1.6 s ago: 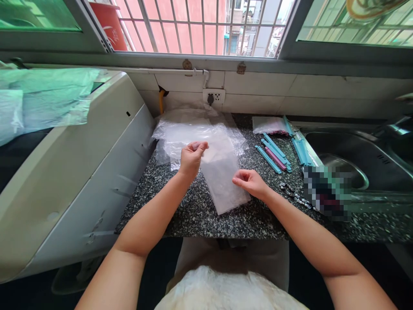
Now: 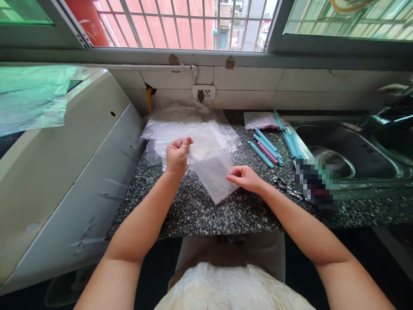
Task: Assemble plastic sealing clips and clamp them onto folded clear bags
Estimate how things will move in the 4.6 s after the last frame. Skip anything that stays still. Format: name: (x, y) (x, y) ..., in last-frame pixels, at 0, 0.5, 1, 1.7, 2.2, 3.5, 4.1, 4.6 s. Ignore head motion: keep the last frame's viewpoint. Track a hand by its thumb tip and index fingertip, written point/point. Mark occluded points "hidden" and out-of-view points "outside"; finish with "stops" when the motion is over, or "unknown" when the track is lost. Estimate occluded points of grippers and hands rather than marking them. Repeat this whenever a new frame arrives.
clear plastic bag: (211, 164) (208, 160) (202, 155) (208, 179) (213, 187) (216, 182) (215, 183) (212, 187)
left hand: (192, 134)/(189, 142) (187, 131)/(185, 140) (178, 128)/(176, 136) (202, 143)/(196, 149) (212, 150)/(206, 156) (222, 164)/(216, 170) (222, 166)/(216, 172) (222, 161)/(216, 166)
right hand: (226, 177)/(231, 181) (228, 175)/(231, 178) (228, 176)/(231, 179) (226, 180)/(227, 180) (224, 182)/(229, 184) (240, 158)/(244, 164) (239, 160)/(243, 165) (236, 163)/(239, 167)

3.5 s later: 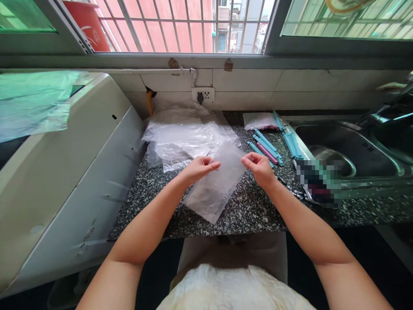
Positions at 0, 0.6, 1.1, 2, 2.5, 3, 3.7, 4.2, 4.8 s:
clear plastic bag: (216, 183) (215, 183) (212, 187) (211, 188) (210, 187) (210, 186) (207, 182) (206, 184) (206, 186)
teal sealing clip: (259, 153) (259, 153) (259, 153) (259, 153) (258, 152) (251, 140) (224, 159) stops
left hand: (222, 164)/(216, 171) (221, 167)/(216, 173) (222, 161)/(216, 167) (217, 163)/(215, 168) (217, 162)/(215, 167) (216, 160)/(214, 165) (211, 154)/(210, 159) (211, 156)/(212, 158) (213, 159)/(213, 162)
right hand: (240, 158)/(244, 164) (239, 161)/(242, 165) (235, 164)/(239, 168) (258, 154)/(260, 153) (262, 157)/(266, 156) (256, 151)/(255, 151) (236, 165)/(236, 166) (234, 165)/(234, 167) (236, 162)/(238, 172)

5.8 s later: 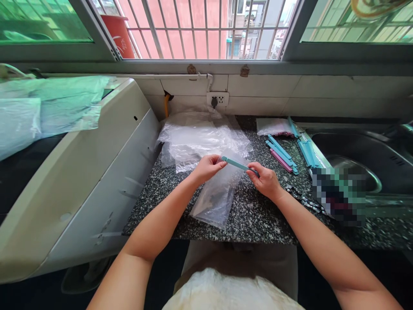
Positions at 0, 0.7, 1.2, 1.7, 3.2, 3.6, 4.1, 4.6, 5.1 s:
right hand: (247, 171)/(247, 169) (245, 173)/(245, 170) (242, 176)/(244, 175) (243, 176)/(247, 176) stops

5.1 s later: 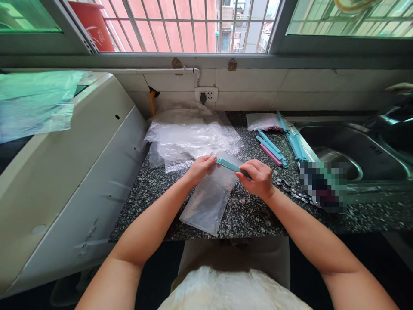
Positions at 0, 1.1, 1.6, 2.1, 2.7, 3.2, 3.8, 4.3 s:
clear plastic bag: (210, 195) (206, 189) (201, 182) (198, 180) (195, 178) (196, 178) (198, 178) (200, 180)
teal sealing clip: (232, 167) (243, 165) (245, 163) (242, 159) (240, 157) (241, 153) (242, 154) (245, 159)
left hand: (221, 155)/(218, 166) (215, 149)/(212, 161) (206, 144)/(206, 156) (201, 142)/(201, 152) (196, 142)/(198, 150) (194, 142)/(195, 148) (197, 143)/(199, 152) (201, 143)/(202, 154)
right hand: (237, 171)/(239, 171) (247, 165)/(249, 164) (251, 164)/(254, 162) (255, 162)/(256, 160) (260, 160)/(260, 159) (264, 157)/(261, 155) (263, 156)/(261, 155) (244, 163)/(248, 158)

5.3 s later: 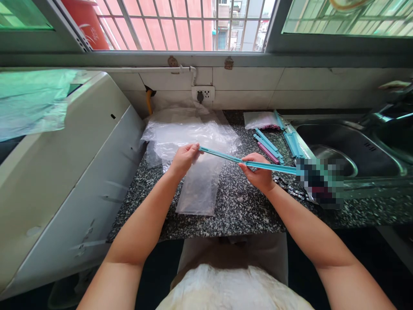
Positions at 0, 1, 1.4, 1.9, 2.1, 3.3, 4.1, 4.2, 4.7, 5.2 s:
clear plastic bag: (201, 180) (207, 182) (210, 189) (210, 188) (211, 187) (213, 181) (213, 184) (213, 184) (214, 183) (219, 185)
left hand: (202, 141)/(203, 154) (211, 155)/(206, 158) (220, 162)/(218, 163) (220, 161)/(216, 162) (217, 156)/(214, 159) (213, 150)/(213, 154) (213, 151)/(209, 155) (213, 152)/(208, 155) (212, 152)/(208, 151) (215, 153)/(214, 158)
right hand: (239, 163)/(242, 163) (246, 158)/(248, 158) (239, 162)/(241, 160) (238, 162)/(239, 161) (238, 162)/(240, 161) (242, 158)/(244, 158) (238, 163)/(240, 162) (238, 163)/(240, 163) (239, 163)/(238, 162) (242, 159)/(243, 161)

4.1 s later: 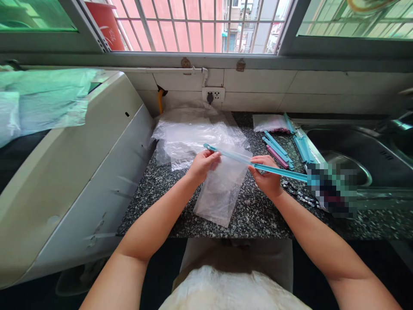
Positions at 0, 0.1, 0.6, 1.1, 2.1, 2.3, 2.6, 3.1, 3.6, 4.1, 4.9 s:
clear plastic bag: (222, 185) (221, 185) (223, 184) (228, 187) (230, 188) (228, 186) (228, 185) (228, 186) stops
teal sealing clip: (251, 164) (250, 164) (251, 163) (254, 164) (254, 164) (252, 161) (253, 160) (240, 158) (231, 158) stops
left hand: (223, 152)/(218, 156) (223, 153)/(218, 155) (222, 153)/(218, 151) (226, 155)/(224, 159) (226, 155)/(222, 158) (223, 153)/(219, 157) (222, 152)/(218, 155) (224, 153)/(219, 157) (226, 156)/(221, 159) (226, 156)/(220, 157) (229, 158)/(221, 156)
right hand: (248, 165)/(250, 164) (247, 166)/(249, 165) (249, 166)/(248, 164) (252, 162)/(253, 164) (250, 162)/(252, 162) (249, 163)/(253, 159) (256, 164)/(256, 157) (254, 163)/(251, 160) (251, 164)/(250, 160) (249, 163)/(250, 157) (249, 164)/(251, 163)

